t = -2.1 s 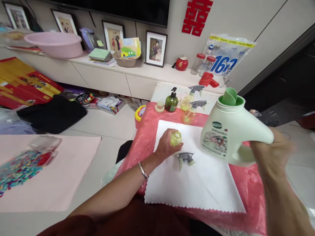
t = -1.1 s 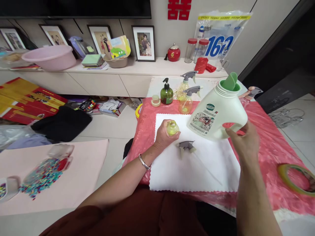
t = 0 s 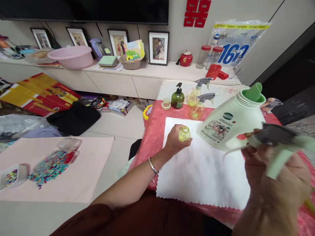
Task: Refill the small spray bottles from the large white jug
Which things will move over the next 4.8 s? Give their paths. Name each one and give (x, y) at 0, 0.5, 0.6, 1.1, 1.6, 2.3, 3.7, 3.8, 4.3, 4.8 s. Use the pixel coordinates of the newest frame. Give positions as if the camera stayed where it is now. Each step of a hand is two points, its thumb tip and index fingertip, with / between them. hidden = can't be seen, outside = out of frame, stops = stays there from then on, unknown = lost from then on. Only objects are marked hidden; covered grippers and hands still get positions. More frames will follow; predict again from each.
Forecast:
small yellow spray bottle: (184, 134) (184, 134) (184, 134) (184, 134) (183, 135) (183, 135) (182, 141) stops
grey and green trigger spray head: (278, 139) (258, 117) (244, 114) (193, 122) (185, 127) (187, 127) (186, 127) (186, 127) (184, 126) (183, 126)
left hand: (190, 139)/(184, 128) (190, 139)/(185, 129) (190, 139)/(185, 129) (192, 139)/(185, 130) (193, 138)/(188, 129) (189, 139)/(185, 129) (181, 135)/(184, 127) (181, 135)/(183, 126) (191, 136)/(184, 128) (186, 132)/(184, 127)
right hand: (254, 144)/(260, 140) (228, 115)/(232, 115) (219, 116)/(222, 117) (191, 124)/(188, 121) (186, 131)/(182, 125) (186, 131)/(183, 125) (185, 132)/(185, 126) (185, 132)/(185, 127) (182, 130)/(186, 130) (183, 136)/(182, 130)

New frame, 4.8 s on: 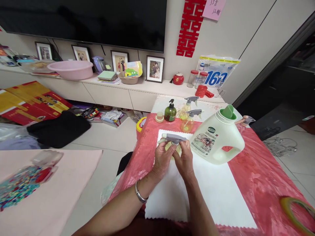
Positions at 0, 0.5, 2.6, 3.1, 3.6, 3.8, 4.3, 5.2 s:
grey and green trigger spray head: (174, 138) (177, 136) (180, 139) stops
left hand: (176, 144)/(175, 139) (172, 141)/(172, 139) (174, 141)/(174, 139) (173, 141)/(174, 141) (180, 145)/(175, 140) (179, 145)/(175, 140) (183, 146)/(175, 140) (179, 146)/(173, 141)
right hand: (175, 148)/(173, 142) (177, 144)/(174, 138) (178, 145)/(174, 141) (173, 146)/(180, 142) (175, 145)/(176, 143) (175, 145)/(178, 142) (175, 145)/(179, 143) (173, 146)/(174, 140)

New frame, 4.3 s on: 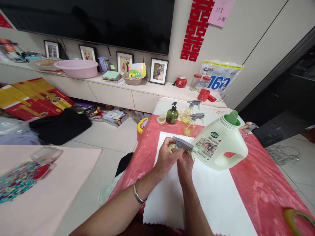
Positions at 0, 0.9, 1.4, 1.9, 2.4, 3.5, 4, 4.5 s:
small yellow spray bottle: (176, 155) (175, 156) (177, 155) (177, 155) (177, 155) (183, 156) (185, 168) (192, 189)
grey and green trigger spray head: (184, 144) (182, 143) (183, 144) (183, 145) (183, 144) (202, 145) (208, 157) (219, 168)
left hand: (185, 150)/(177, 143) (180, 149)/(175, 144) (182, 149)/(177, 144) (182, 151)/(179, 144) (178, 149)/(177, 142) (178, 171)/(174, 150) (194, 191)/(185, 157) (191, 219)/(199, 179)
right hand: (176, 149)/(181, 147) (175, 149)/(176, 143) (170, 151)/(172, 149) (170, 151)/(173, 141) (171, 151)/(171, 146) (177, 155)/(188, 144) (180, 172)/(189, 154) (199, 206)/(194, 167)

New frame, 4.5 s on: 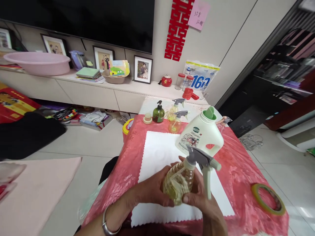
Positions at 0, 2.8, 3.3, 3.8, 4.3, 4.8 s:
small yellow spray bottle: (178, 183) (227, 141) stops
grey and green trigger spray head: (201, 159) (237, 133) stops
small yellow spray bottle: (175, 126) (177, 126) (173, 128) (163, 158) stops
grey and green trigger spray head: (181, 114) (183, 114) (177, 113) (171, 147) (169, 148) (165, 146)
left hand: (177, 211)/(184, 172) (179, 126)/(176, 117) (176, 122)/(173, 121) (168, 155)/(167, 150) (171, 163)/(164, 149) (169, 158)/(168, 150)
right hand: (184, 197)/(180, 161) (233, 161)/(232, 155) (240, 164)/(238, 157) (191, 177)/(187, 174) (165, 161)/(169, 151) (161, 151)/(161, 147)

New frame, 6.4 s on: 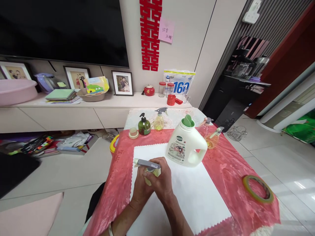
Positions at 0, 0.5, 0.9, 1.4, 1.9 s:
grey and green trigger spray head: (147, 165) (143, 168) (154, 155) (187, 157) (172, 180)
right hand: (148, 172)/(150, 163) (150, 172)/(147, 164) (157, 165)/(153, 155) (195, 166)/(190, 162) (179, 178)/(177, 178)

